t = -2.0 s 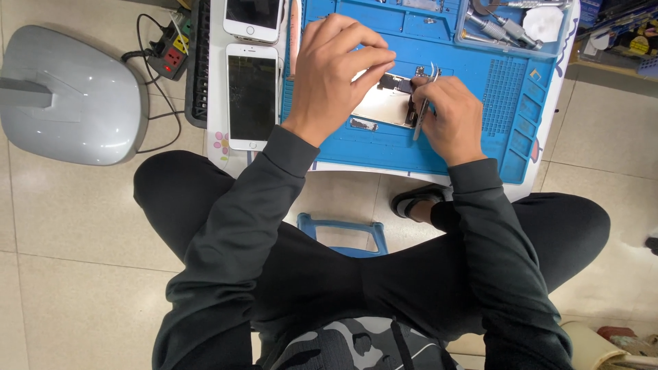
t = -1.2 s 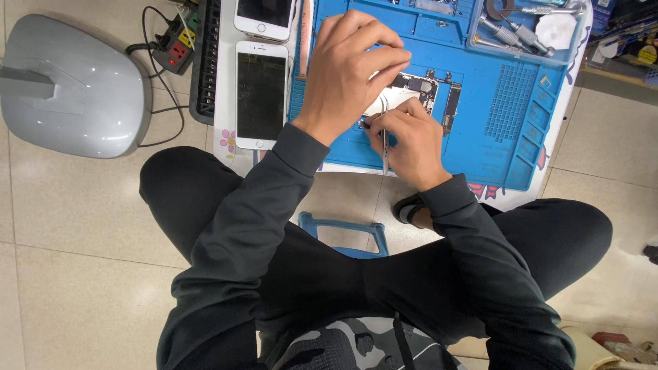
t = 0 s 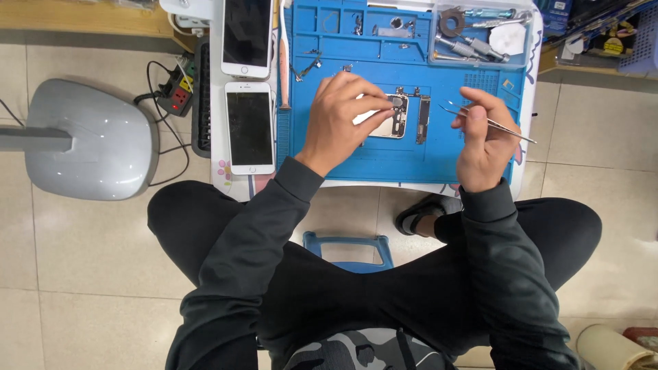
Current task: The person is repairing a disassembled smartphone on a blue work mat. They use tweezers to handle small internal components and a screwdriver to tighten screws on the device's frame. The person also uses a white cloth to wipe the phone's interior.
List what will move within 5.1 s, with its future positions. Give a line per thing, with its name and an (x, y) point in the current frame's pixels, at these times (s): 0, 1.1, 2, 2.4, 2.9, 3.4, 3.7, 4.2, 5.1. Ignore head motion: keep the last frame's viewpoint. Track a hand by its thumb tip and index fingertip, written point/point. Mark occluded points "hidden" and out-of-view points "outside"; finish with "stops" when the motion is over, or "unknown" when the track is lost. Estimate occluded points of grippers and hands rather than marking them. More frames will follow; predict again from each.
curved metal tweezers: (491, 123) (502, 142) (555, 148) (563, 40) (557, 69) (507, 101) (511, 102) (490, 118) (482, 131)
tiny phone component: hidden hidden hidden hidden hidden hidden (436, 79) (428, 87) (429, 91)
left hand: (388, 109)/(390, 110) (391, 138)/(394, 137) (390, 151)/(391, 151) (439, 79)/(440, 79) (433, 101)/(437, 99) (427, 86)/(430, 79) (429, 81)/(433, 73) (423, 97)/(425, 90) (424, 95)/(426, 90)
right hand: (480, 108)/(460, 92) (472, 130)/(476, 126) (523, 142)/(519, 131) (522, 30)/(531, 23) (521, 57)/(516, 54) (472, 81)/(475, 77) (466, 87)/(466, 84) (454, 99)/(453, 98) (447, 107)/(441, 113)

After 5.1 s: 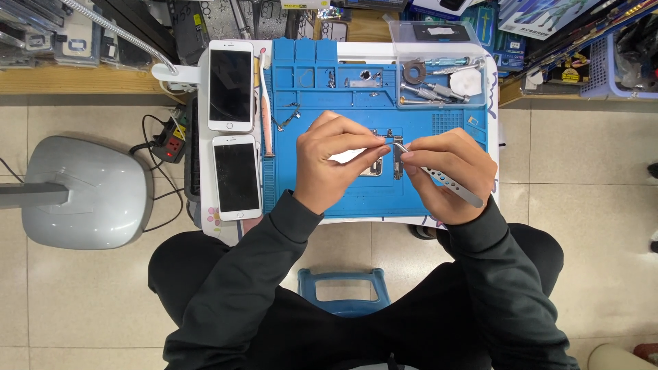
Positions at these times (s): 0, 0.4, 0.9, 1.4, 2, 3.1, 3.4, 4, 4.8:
curved metal tweezers: (439, 176) (435, 176) (436, 176) (460, 142) (527, 133) (409, 145) (402, 145) (398, 137) (396, 135)
left hand: (386, 146)/(386, 143) (386, 145)/(386, 143) (386, 146)/(386, 142) (387, 149)/(388, 142) (372, 179)/(377, 146) (362, 182)/(368, 151) stops
right hand: (407, 155)/(401, 162) (403, 157)/(397, 162) (401, 159)/(396, 163) (446, 142)/(430, 149) (501, 120)/(492, 117) (393, 143)/(387, 144) (389, 145)/(384, 145) (385, 141)/(380, 142) (384, 140)/(381, 141)

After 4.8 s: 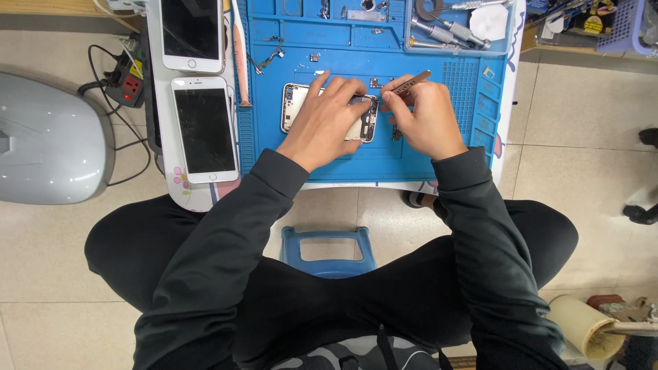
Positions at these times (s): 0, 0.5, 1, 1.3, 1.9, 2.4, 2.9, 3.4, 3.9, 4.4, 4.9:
curved metal tweezers: (403, 87) (402, 86) (400, 87) (399, 89) (393, 100) (393, 102) (392, 102) (399, 97) stops

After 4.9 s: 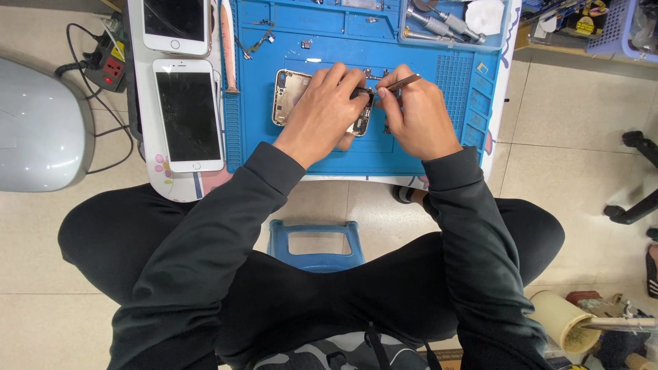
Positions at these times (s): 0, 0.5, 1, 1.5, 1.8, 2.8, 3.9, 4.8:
curved metal tweezers: (396, 85) (396, 86) (398, 84) (399, 83) (401, 84) (398, 87) (428, 81) (445, 126)
tiny phone component: hidden hidden hidden hidden hidden hidden (375, 101) (389, 94)
left hand: (340, 129)/(354, 103) (341, 131)/(354, 103) (343, 131)/(354, 102) (344, 133)/(361, 102) (344, 133)/(362, 102) (343, 131)/(357, 104) (371, 93)/(373, 101) (383, 99)/(387, 94)
right hand: (383, 89)/(381, 92) (381, 89)/(381, 92) (382, 88)/(382, 93) (385, 89)/(382, 91) (387, 88)/(383, 91) (381, 90)/(378, 92) (399, 86)/(389, 89) (406, 112)/(405, 113)

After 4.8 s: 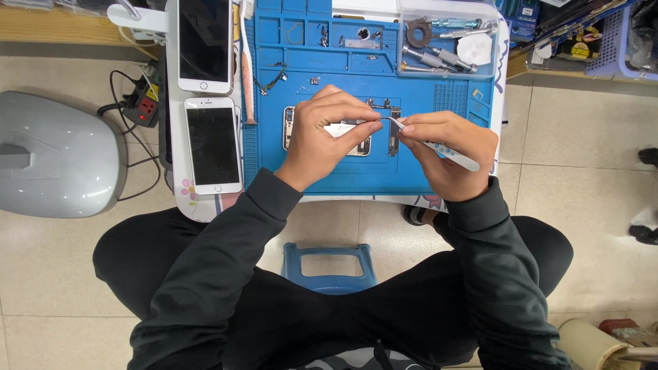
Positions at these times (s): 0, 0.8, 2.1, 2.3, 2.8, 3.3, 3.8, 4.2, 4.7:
curved metal tweezers: (432, 144) (429, 144) (409, 125) (410, 116) (419, 109) (409, 102) (401, 104) stops
tiny phone component: (381, 118) (381, 120) (366, 124) (367, 121) (379, 116) hidden hidden hidden hidden
left hand: (378, 123)/(380, 119) (376, 122)/(380, 119) (363, 127)/(369, 123) (365, 125)/(371, 119) (374, 121)/(380, 115) (356, 154)/(359, 121) stops
right hand: (398, 133)/(396, 134) (399, 131)/(398, 135) (388, 124)/(390, 122) (390, 117)/(396, 117) (408, 111)/(414, 109) (396, 108)/(403, 105) (388, 110)/(396, 106) stops

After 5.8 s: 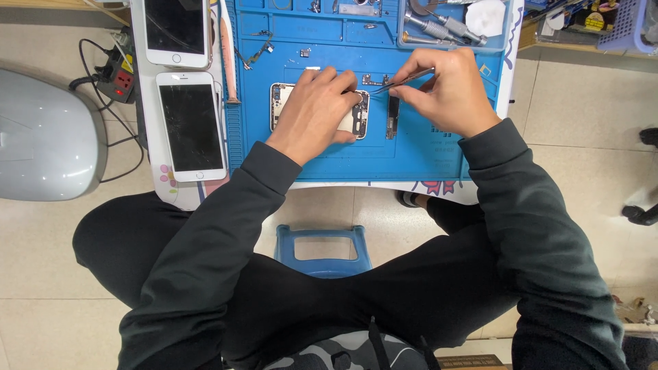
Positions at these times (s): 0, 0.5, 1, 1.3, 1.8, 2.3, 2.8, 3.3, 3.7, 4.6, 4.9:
curved metal tweezers: (401, 82) (397, 84) (397, 85) (397, 85) (397, 86) (394, 86) (394, 86) (392, 97) stops
right hand: (390, 87)/(395, 83) (385, 89)/(388, 87) (387, 87)/(389, 87) (386, 88)/(388, 87) (387, 88)/(389, 88) (385, 87)/(387, 87) (385, 88)/(388, 89) (385, 89)/(381, 101) stops

